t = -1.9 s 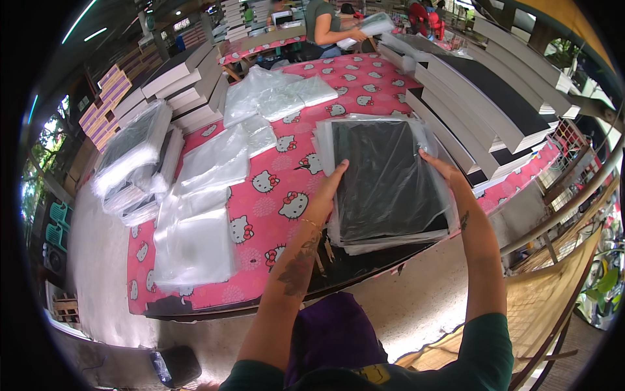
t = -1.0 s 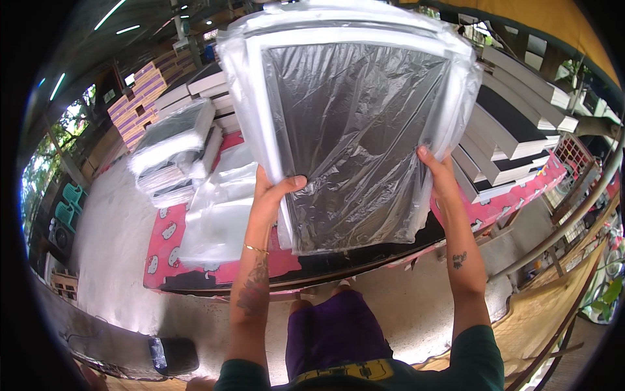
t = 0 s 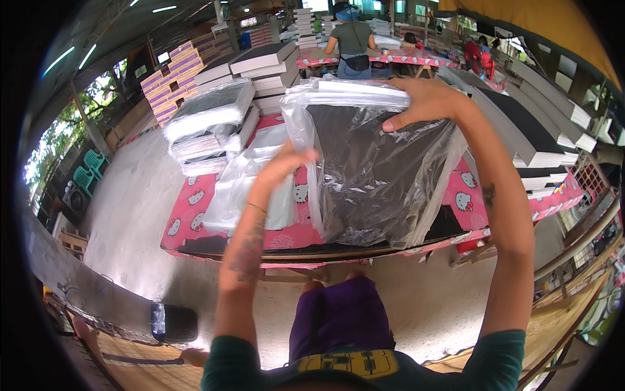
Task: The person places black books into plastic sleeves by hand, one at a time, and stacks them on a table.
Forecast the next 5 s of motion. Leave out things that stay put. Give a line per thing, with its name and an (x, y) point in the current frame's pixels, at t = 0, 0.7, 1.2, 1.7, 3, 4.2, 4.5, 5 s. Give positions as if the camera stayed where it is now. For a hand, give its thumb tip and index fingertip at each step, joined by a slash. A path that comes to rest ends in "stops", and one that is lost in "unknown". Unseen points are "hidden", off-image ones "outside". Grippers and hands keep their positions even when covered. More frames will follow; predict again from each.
bundle of plastic-sleeved black books: (371, 164) (383, 171) (374, 170) (367, 169) (388, 159) (206, 93) (205, 97) (203, 106)
left hand: (314, 154)/(306, 136) (392, 90)/(373, 86) (383, 87)/(373, 87) (212, 111)/(239, 106) (346, 189)/(341, 176) (176, 87)/(178, 101) (178, 93)/(177, 108) (177, 102)/(178, 108)
right hand: (391, 131)/(387, 86) (400, 129)/(398, 92) (386, 89)/(385, 88) (538, 127)/(525, 110) (433, 191)/(438, 176) (227, 69)/(233, 84) (216, 77)/(221, 90) (217, 93)/(223, 107)

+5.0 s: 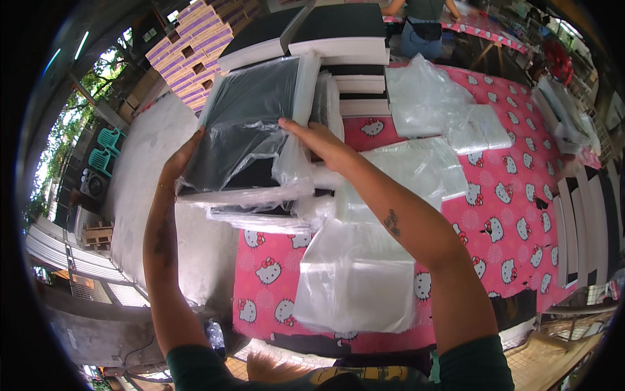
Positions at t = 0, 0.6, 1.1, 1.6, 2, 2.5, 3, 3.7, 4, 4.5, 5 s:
bundle of plastic-sleeved black books: (249, 127) (254, 144) stops
stack of thin black books: (603, 215) (603, 215) (603, 215) (610, 231) (617, 237) (579, 294) (511, 265) (487, 270) (511, 260) (478, 278) (471, 280)
left hand: (197, 130)/(201, 130) (169, 226)/(175, 215) (442, 296)/(440, 286) (531, 319)/(535, 304) (494, 309)/(495, 295) (565, 297)/(563, 291) (486, 329)/(473, 312) (458, 328)/(446, 311) (490, 358)/(455, 349) (467, 367)/(425, 373) (454, 376)/(415, 382)
right hand: (283, 124)/(292, 135) (383, 188)/(375, 176) (574, 290)/(574, 278) (615, 259)/(607, 255) unknown

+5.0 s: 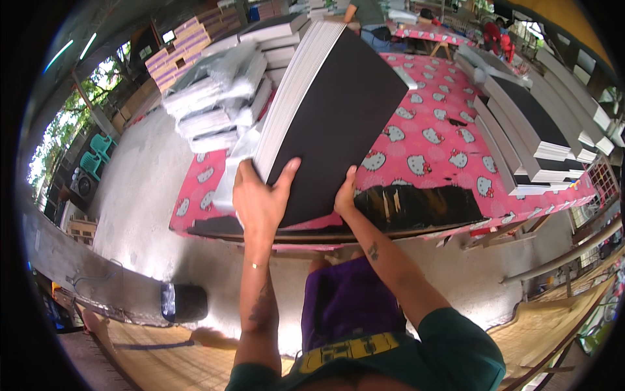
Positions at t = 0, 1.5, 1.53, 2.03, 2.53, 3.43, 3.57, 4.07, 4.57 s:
stack of thin black books: (327, 127) (284, 148) (284, 149) (288, 146) (305, 178) (357, 192) stops
clear plastic sleeve: hidden hidden hidden hidden hidden (258, 186) (265, 198) (328, 231) (347, 244)
left hand: (295, 168)/(254, 170) (265, 213)/(278, 189) (265, 211)/(277, 188) (266, 208)/(281, 188) (250, 222)/(268, 216) (239, 200)/(236, 188) (271, 202)/(265, 191) (338, 252)/(327, 240) (325, 233)/(323, 233)
right hand: (354, 170)/(340, 164) (343, 172)/(377, 146) (343, 171)/(377, 146) (344, 173)/(380, 150) (370, 204)/(375, 196) (404, 191)/(414, 184) (350, 239)/(352, 224) (352, 247)/(345, 236) (382, 251)/(370, 241)

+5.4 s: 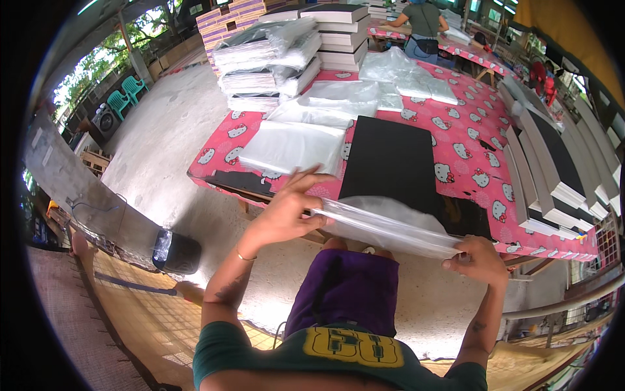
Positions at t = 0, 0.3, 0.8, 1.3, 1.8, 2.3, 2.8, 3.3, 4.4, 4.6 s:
clear plastic sleeve: (386, 227) (401, 265) (381, 260) (375, 239) (378, 248) (400, 111) (423, 157) (456, 111) (474, 185) (475, 185)
thin black book with white back: hidden hidden (390, 176) (395, 175) (395, 186) (401, 111) (423, 156) (457, 111) (473, 185) (474, 184)
thin black book with white back: hidden hidden hidden hidden hidden (407, 191) (407, 191) (400, 192) (389, 175) (389, 175)
left hand: (331, 219)/(323, 211) (346, 251)/(352, 242) (326, 232)/(329, 234) (331, 219)/(334, 207) (323, 234)/(326, 218) (313, 104)/(318, 96) (352, 145)/(347, 133) (362, 174)/(357, 176) (294, 170)/(295, 165) (297, 167)/(296, 166)
right hand: (447, 257)/(449, 249) (450, 265)/(435, 252) (437, 278)/(428, 271) (417, 247)/(428, 232) (430, 258)/(437, 246) (483, 142)/(473, 130) (442, 156)/(442, 152) (478, 167)/(478, 161) (449, 222)/(452, 219) (451, 210)/(451, 207)

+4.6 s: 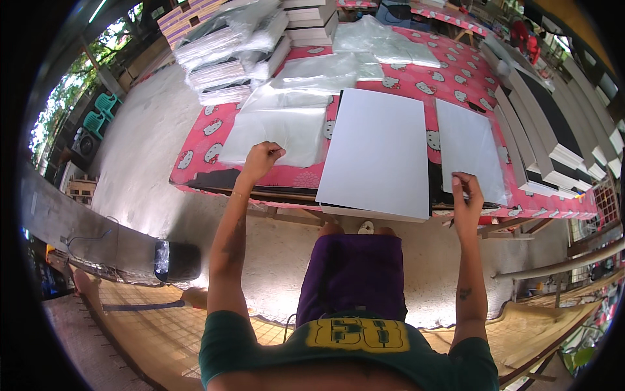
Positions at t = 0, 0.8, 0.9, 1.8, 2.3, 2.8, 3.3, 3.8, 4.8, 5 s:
clear plastic sleeve: (275, 137) (338, 176) (343, 172) (403, 238) (431, 239) (380, 226) (417, 237) (375, 61) (489, 122) (490, 157)
thin black book with white back: (376, 153) (376, 153) (376, 153) (376, 153) (376, 153) (383, 156) (386, 188) (371, 63) (482, 122) (484, 155)
left hand: (280, 154)/(280, 154) (328, 167)/(323, 167) (321, 161)/(316, 164) (316, 240)/(319, 227) (307, 226)/(322, 213) (310, 207)/(309, 195) (265, 203)/(278, 188) (309, 112)/(313, 108) (448, 147)/(444, 141) (451, 174)/(444, 159)
right hand: (450, 182)/(450, 178) (357, 185)/(351, 181) (377, 187)/(370, 185) (478, 226)/(459, 222) (450, 227)/(440, 230) (422, 234)/(428, 218) (479, 225)/(475, 199) (437, 122)/(431, 117) (516, 161)/(516, 153) (500, 199)/(509, 184)

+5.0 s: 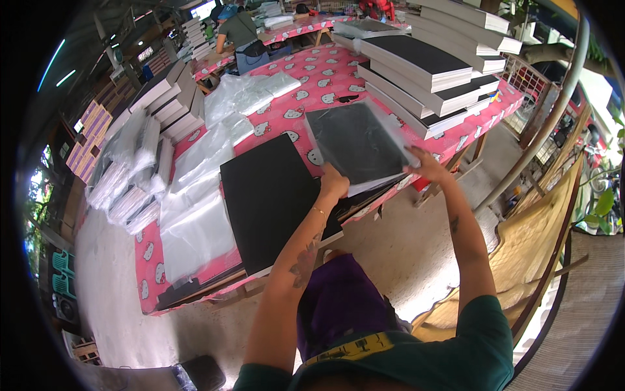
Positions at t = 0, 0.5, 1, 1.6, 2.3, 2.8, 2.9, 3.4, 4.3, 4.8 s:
clear plastic sleeve: (359, 143) (354, 146) (324, 155) stops
thin black book with white back: (357, 143) (352, 146) (322, 156) stops
clear plastic sleeve: (197, 235) (197, 235) (197, 238) (266, 222) (268, 240) (284, 247) (270, 208) (302, 273) (327, 286) (313, 258)
left hand: (346, 176)/(333, 167) (358, 184)/(348, 176) (194, 248)/(195, 248) (244, 238)/(243, 237) (230, 247)/(233, 248) (239, 259)/(238, 251) (213, 254)/(203, 246) (218, 282)/(235, 274) (251, 321)/(259, 305) (253, 281)/(244, 267)
right hand: (408, 163)/(408, 144) (409, 175)/(416, 163) (363, 173)/(363, 163) (263, 238)/(260, 228) (281, 250)/(280, 241) (287, 253)/(292, 239) (313, 211)/(329, 201) (348, 254)/(335, 248) (383, 250)/(360, 253) (349, 234)/(341, 215)

